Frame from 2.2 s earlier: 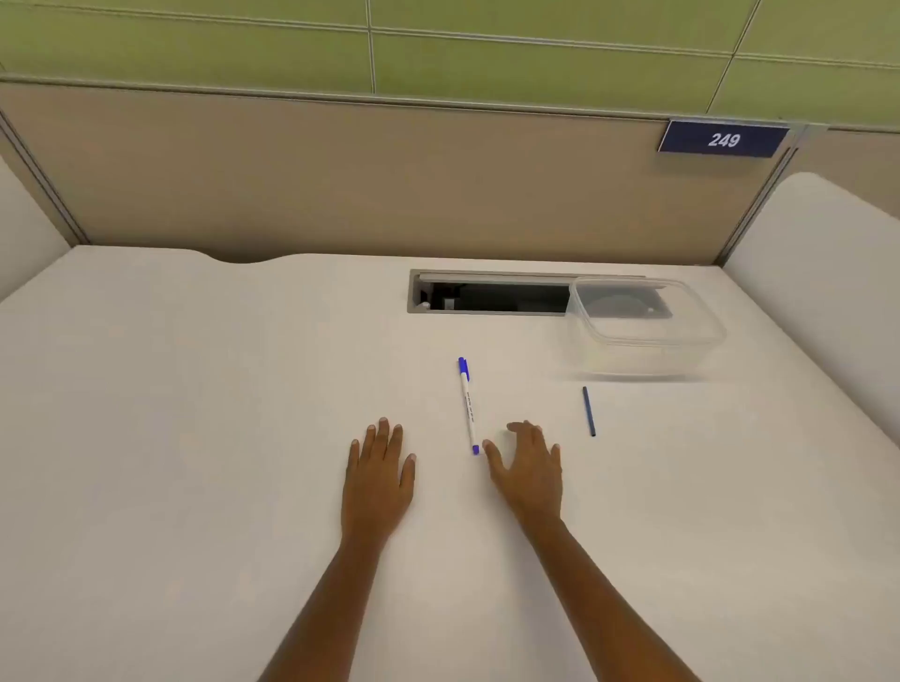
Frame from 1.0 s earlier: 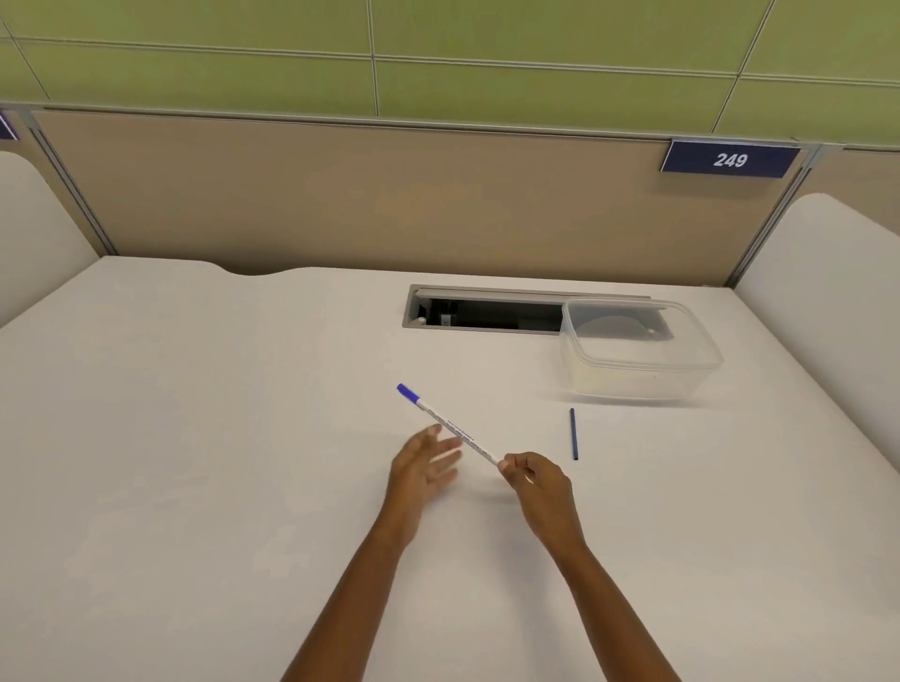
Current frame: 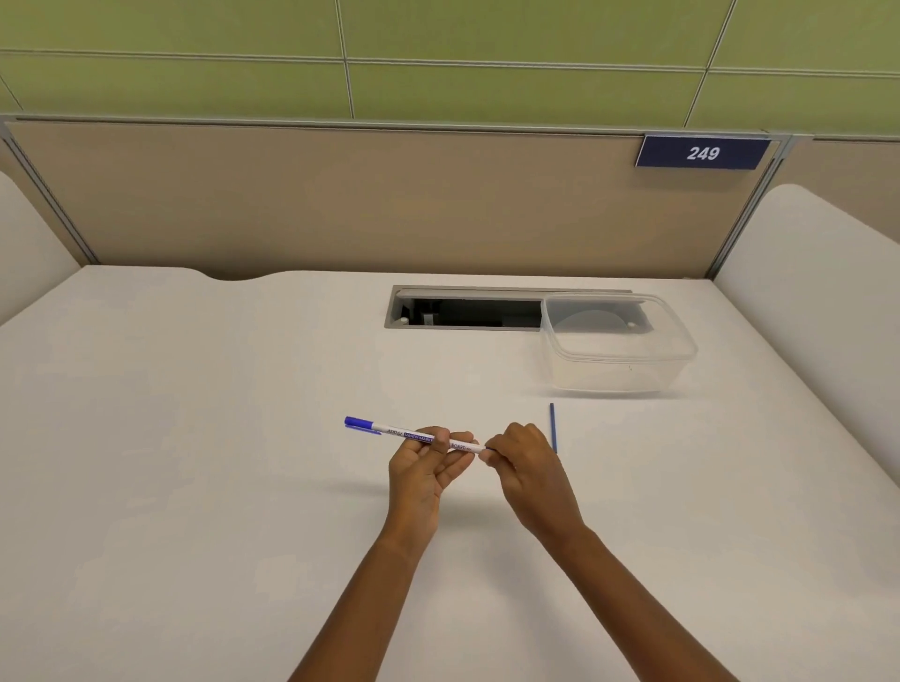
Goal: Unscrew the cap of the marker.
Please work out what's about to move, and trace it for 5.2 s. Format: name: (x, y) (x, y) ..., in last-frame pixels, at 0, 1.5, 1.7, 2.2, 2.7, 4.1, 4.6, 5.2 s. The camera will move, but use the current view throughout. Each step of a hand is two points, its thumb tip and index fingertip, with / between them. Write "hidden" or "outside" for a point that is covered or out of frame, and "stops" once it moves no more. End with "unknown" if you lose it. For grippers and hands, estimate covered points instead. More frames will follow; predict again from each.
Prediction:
right hand: (485, 449)/(488, 461) (495, 449)/(505, 470) (483, 458)/(488, 467) (494, 447)/(505, 484) (483, 445)/(489, 447) (499, 442)/(495, 465) (499, 427)/(496, 477) (496, 438)/(500, 474)

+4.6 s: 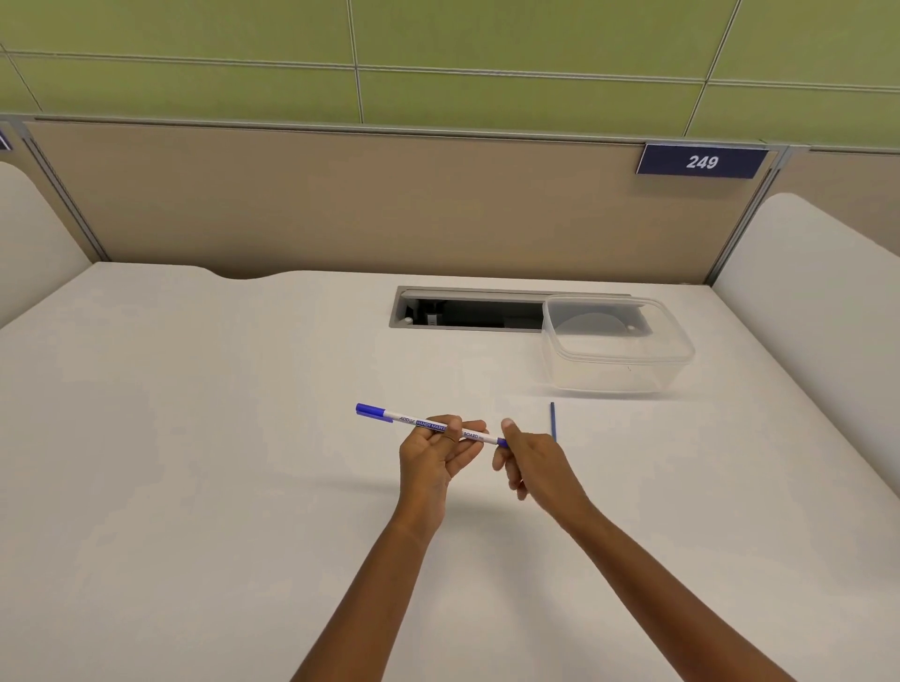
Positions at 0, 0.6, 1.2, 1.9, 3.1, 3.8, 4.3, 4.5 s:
right hand: (501, 421)/(498, 469) (498, 432)/(502, 466) (487, 440)/(492, 436) (503, 408)/(499, 451) (498, 427)/(496, 440) (493, 437)/(495, 432) (501, 413)/(519, 450) (501, 406)/(513, 463)

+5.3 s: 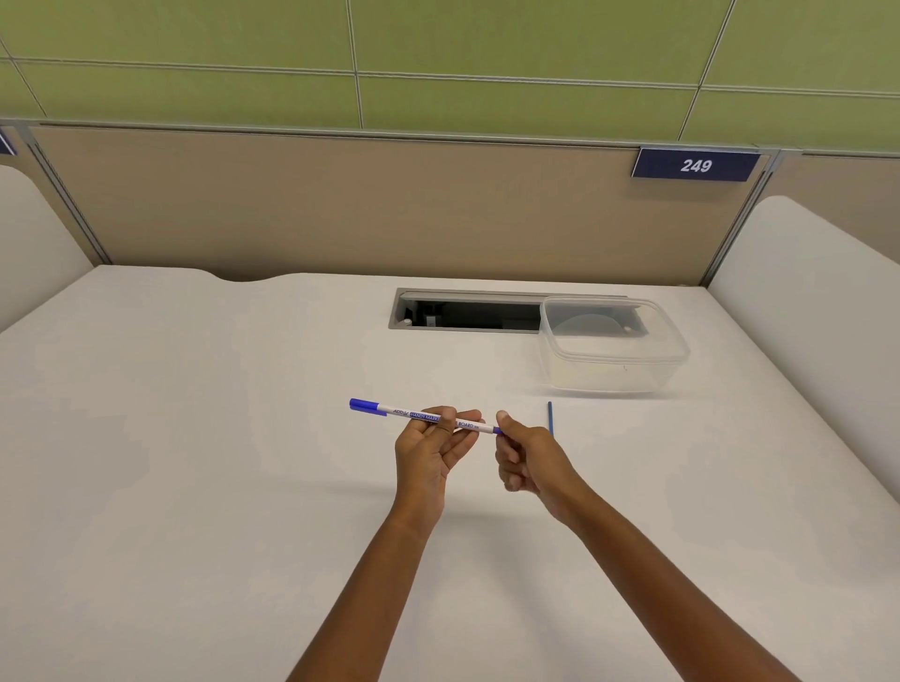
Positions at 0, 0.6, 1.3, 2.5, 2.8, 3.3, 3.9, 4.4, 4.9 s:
right hand: (497, 407)/(516, 458) (490, 430)/(492, 441) (486, 429)/(489, 429) (499, 425)/(500, 437) (505, 409)/(516, 451) (496, 430)/(499, 436) (495, 415)/(498, 448) (500, 420)/(509, 460) (484, 436)/(493, 439)

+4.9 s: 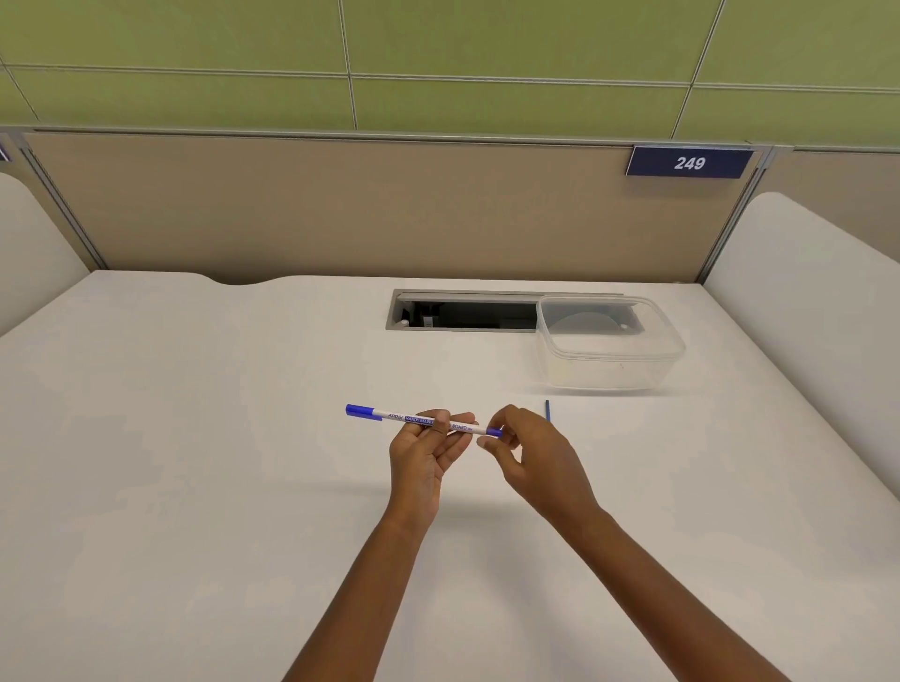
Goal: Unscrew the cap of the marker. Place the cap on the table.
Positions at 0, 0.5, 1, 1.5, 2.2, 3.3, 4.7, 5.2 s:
white marker with blue cap: (420, 420) (426, 419) (419, 423) (418, 421) (418, 424) (414, 428) (409, 447) (435, 427)
short blue end cap: (495, 432) (503, 435) (496, 437) (495, 434) (496, 436) (494, 438) (503, 454) (506, 457)
left hand: (444, 412)/(453, 411) (450, 411)/(459, 412) (443, 415)/(453, 415) (444, 413)/(452, 412) (443, 416)/(451, 415) (440, 421)/(445, 419) (437, 441)/(442, 443) (468, 443)/(469, 451)
right hand: (481, 435)/(490, 438) (500, 416)/(508, 454) (491, 440)/(489, 437) (507, 420)/(499, 446) (487, 433)/(491, 431) (498, 439)/(494, 443) (506, 454)/(507, 458) (464, 467)/(462, 473)

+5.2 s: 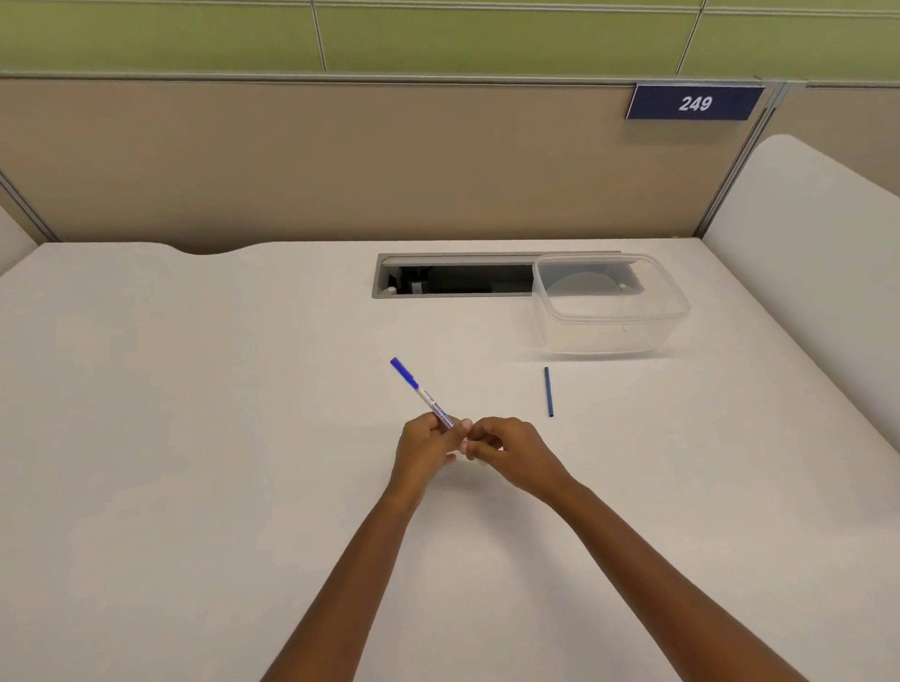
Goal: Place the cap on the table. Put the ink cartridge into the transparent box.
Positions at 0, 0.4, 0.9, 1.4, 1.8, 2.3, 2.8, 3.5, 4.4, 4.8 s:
white marker with blue cap: (432, 404) (477, 383) (453, 398) (452, 394) (463, 355) (463, 361) (465, 428) (473, 425) stops
thin dark blue ink cartridge: hidden hidden hidden (448, 439) (444, 423) (417, 447) (417, 447) (415, 449) (538, 323) (582, 289)
left hand: (467, 418)/(468, 426) (413, 436)/(400, 415) (402, 430)/(386, 396) (402, 429)/(388, 396) (401, 429)/(388, 395) (400, 430)/(388, 397) (401, 429)/(387, 396) (401, 429)/(387, 396) (431, 404)/(420, 376) (439, 391)/(429, 364)
right hand: (463, 443)/(462, 449) (458, 424)/(462, 415) (446, 401)/(444, 395) (447, 400)/(445, 391) (451, 368)/(451, 356) (454, 365)/(459, 362) (464, 424)/(468, 426) (423, 448)/(420, 433) (539, 323)/(541, 319) (593, 287)/(592, 286)

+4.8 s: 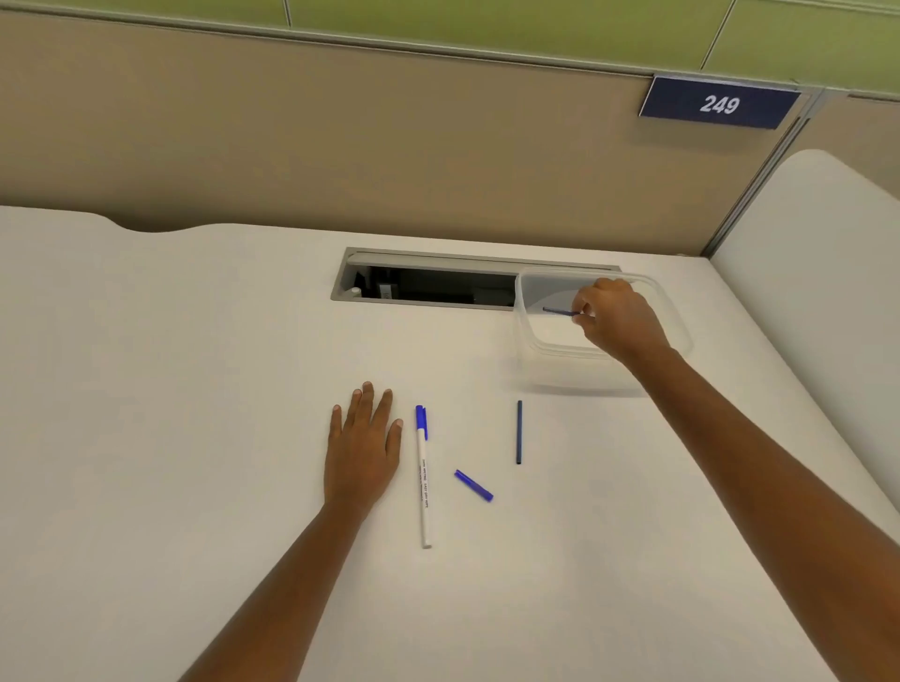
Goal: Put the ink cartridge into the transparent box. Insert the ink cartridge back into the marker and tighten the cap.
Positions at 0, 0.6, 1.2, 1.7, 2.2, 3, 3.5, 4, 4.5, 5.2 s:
white marker with blue cap: (423, 475) (423, 475) (423, 475) (423, 475) (418, 477) (375, 446) (353, 451) (347, 452) (360, 452) (361, 451)
thin dark blue ink cartridge: (570, 312) (568, 347) (569, 345) hidden hidden hidden hidden hidden hidden hidden
thin dark blue ink cartridge: (519, 432) (519, 432) (519, 432) (519, 432) (519, 432) (519, 432) (519, 426) (481, 411) (476, 394) (456, 391)
left hand: (391, 421)/(384, 386) (396, 416)/(384, 390) (389, 419)/(383, 385) (381, 453)/(382, 417) (368, 472)/(372, 429) (386, 440)/(398, 439) (369, 439)/(376, 442) (368, 439)/(373, 441) (377, 436)/(388, 439) (380, 432)/(393, 436)
right hand: (582, 312)/(582, 311) (570, 342)/(572, 339) (589, 282)/(579, 288) (455, 434)/(450, 435) (417, 476)/(421, 458) (437, 442)/(429, 445) (522, 443)/(525, 430) (479, 432)/(470, 430) (454, 404)/(451, 397) (430, 408)/(425, 396)

